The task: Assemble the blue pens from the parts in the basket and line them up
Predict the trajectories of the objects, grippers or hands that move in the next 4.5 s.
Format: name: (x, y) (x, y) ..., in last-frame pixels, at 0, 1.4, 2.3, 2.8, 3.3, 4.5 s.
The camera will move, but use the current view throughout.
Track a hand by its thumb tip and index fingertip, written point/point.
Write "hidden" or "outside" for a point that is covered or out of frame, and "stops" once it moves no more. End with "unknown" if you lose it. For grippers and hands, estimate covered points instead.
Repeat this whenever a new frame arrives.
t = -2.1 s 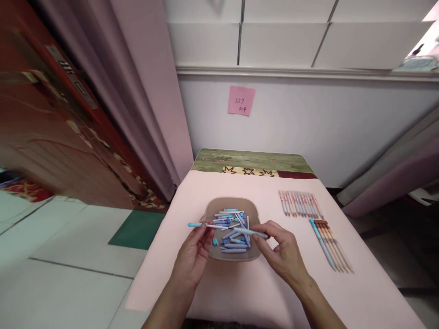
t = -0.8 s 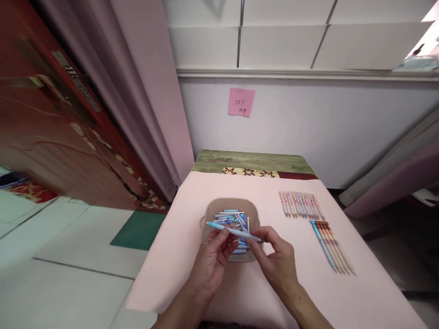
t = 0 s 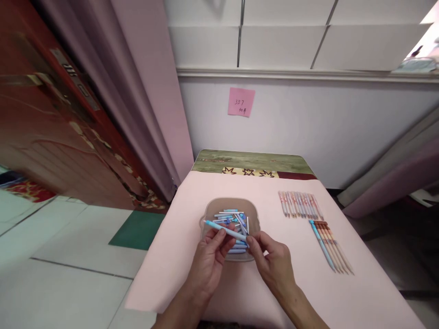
light blue pen with turquoise top: (230, 232) (231, 237) (237, 242) (279, 230) (275, 238) (250, 242)
pale blue pen barrel: (241, 238) (241, 247) (243, 250) (282, 245) (282, 255) (256, 253)
left hand: (227, 231)/(225, 225) (234, 235)/(234, 234) (239, 239)/(238, 239) (229, 214)/(230, 215) (239, 215)/(239, 214) (237, 218)/(236, 217)
right hand: (250, 241)/(250, 247) (243, 250)/(241, 251) (241, 254)/(241, 259) (279, 240)/(274, 236) (277, 249)/(270, 244) (257, 255)/(251, 251)

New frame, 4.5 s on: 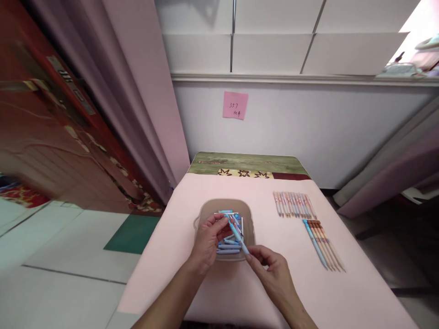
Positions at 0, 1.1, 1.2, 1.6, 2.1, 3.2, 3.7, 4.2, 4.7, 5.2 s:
light blue pen with turquoise top: (241, 241) (283, 227) (300, 233) (310, 236) (309, 236) (309, 242) stops
pale blue pen barrel: (246, 252) (287, 238) (302, 241) hidden hidden (317, 259) stops
translucent plastic basket of pen parts: (226, 229) (226, 229) (226, 229) (226, 229) (226, 229) (224, 232) (218, 239) stops
left hand: (228, 218)/(228, 217) (225, 242)/(224, 241) (216, 245)/(214, 244) (210, 251)/(208, 250) (213, 252)/(212, 253) (199, 240)/(198, 230) (182, 249)/(184, 242) (178, 253)/(179, 244) (181, 248)/(180, 239) (195, 231)/(197, 231)
right hand: (247, 255)/(243, 251) (289, 243)/(289, 241) (304, 244)/(305, 243) (318, 249)/(317, 247) (315, 246)/(315, 247) (252, 246)/(249, 247) (254, 239)/(254, 237) (229, 239)/(229, 241) (235, 229)/(235, 231) (236, 235)/(237, 233)

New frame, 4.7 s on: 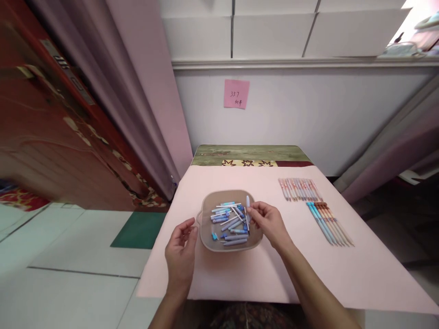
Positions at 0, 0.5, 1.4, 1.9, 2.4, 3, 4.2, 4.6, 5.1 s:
short blue pen upper section: hidden hidden hidden hidden hidden hidden (209, 192) (199, 208) (200, 207)
left hand: (196, 228)/(194, 222) (207, 213)/(210, 213) (219, 203)/(223, 205) (224, 203)/(228, 206) (225, 204)/(229, 206) (224, 205)/(229, 203) (211, 195)/(212, 192) (201, 207)/(201, 205) (203, 207)/(202, 204)
right hand: (247, 208)/(246, 212) (248, 216)/(248, 215) (345, 209)/(329, 216) (324, 212)/(319, 219) (321, 214)/(316, 220) (322, 217)/(319, 222) (233, 217)/(229, 220) (231, 210)/(226, 208) (243, 226)/(236, 228)

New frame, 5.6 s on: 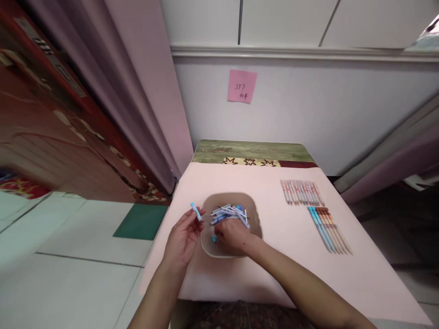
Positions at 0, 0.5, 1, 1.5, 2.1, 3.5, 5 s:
short blue pen upper section: (197, 212) (207, 214) (221, 216) (226, 221) (203, 214) (206, 218) (216, 221)
left hand: (197, 214)/(198, 208) (208, 215)/(208, 210) (219, 216)/(220, 212) (229, 224)/(226, 220) (202, 215)/(203, 212) (206, 218)/(209, 215) (214, 222)/(218, 217)
right hand: (221, 236)/(218, 236) (220, 235)/(217, 235) (237, 220)/(240, 219) (236, 229)/(237, 229) (258, 212)/(255, 214) (243, 225)/(241, 227) (242, 218)/(243, 217)

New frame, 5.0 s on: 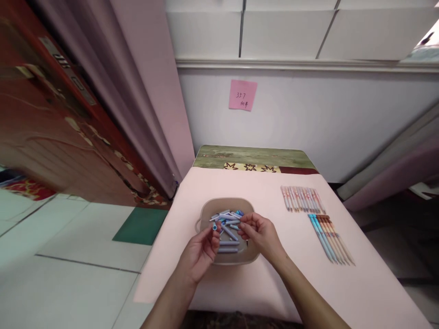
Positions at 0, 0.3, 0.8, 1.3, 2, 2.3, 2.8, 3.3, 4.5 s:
short blue pen upper section: (214, 227) (200, 219) (202, 223) (201, 223) (226, 226) (229, 229) (222, 227) (211, 222) (209, 221)
left hand: (212, 228)/(216, 222) (198, 220)/(202, 215) (200, 223)/(203, 218) (200, 223)/(202, 218) (223, 224)/(224, 221) (228, 228)/(227, 224) (220, 225)/(221, 223) (210, 222)/(213, 219) (209, 221)/(211, 218)
right hand: (240, 224)/(241, 223) (246, 226)/(243, 226) (231, 224)/(231, 229) (232, 225)/(231, 226) (236, 232)/(238, 240) (235, 233)/(237, 241) (243, 220)/(246, 231) (245, 228)/(244, 233) (231, 234)/(231, 240)

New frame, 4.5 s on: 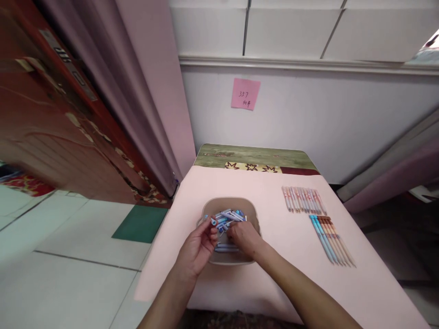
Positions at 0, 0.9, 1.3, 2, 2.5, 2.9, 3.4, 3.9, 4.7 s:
short blue pen upper section: (211, 220) (224, 227) (227, 230) (223, 229) (228, 231) (205, 220) (206, 224) (199, 222) (210, 223)
left hand: (211, 220)/(213, 218) (222, 226)/(223, 223) (226, 229)/(225, 226) (221, 227)/(224, 227) (227, 231)/(226, 230) (201, 219)/(203, 216) (205, 226)/(208, 221) (198, 223)/(200, 218) (209, 224)/(211, 222)
right hand: (232, 234)/(232, 239) (231, 232)/(231, 234) (233, 234)/(232, 236) (238, 233)/(239, 235) (230, 238)/(234, 238) (257, 212)/(256, 211) (243, 228)/(241, 230) (240, 228)/(240, 230) (254, 209)/(251, 213)

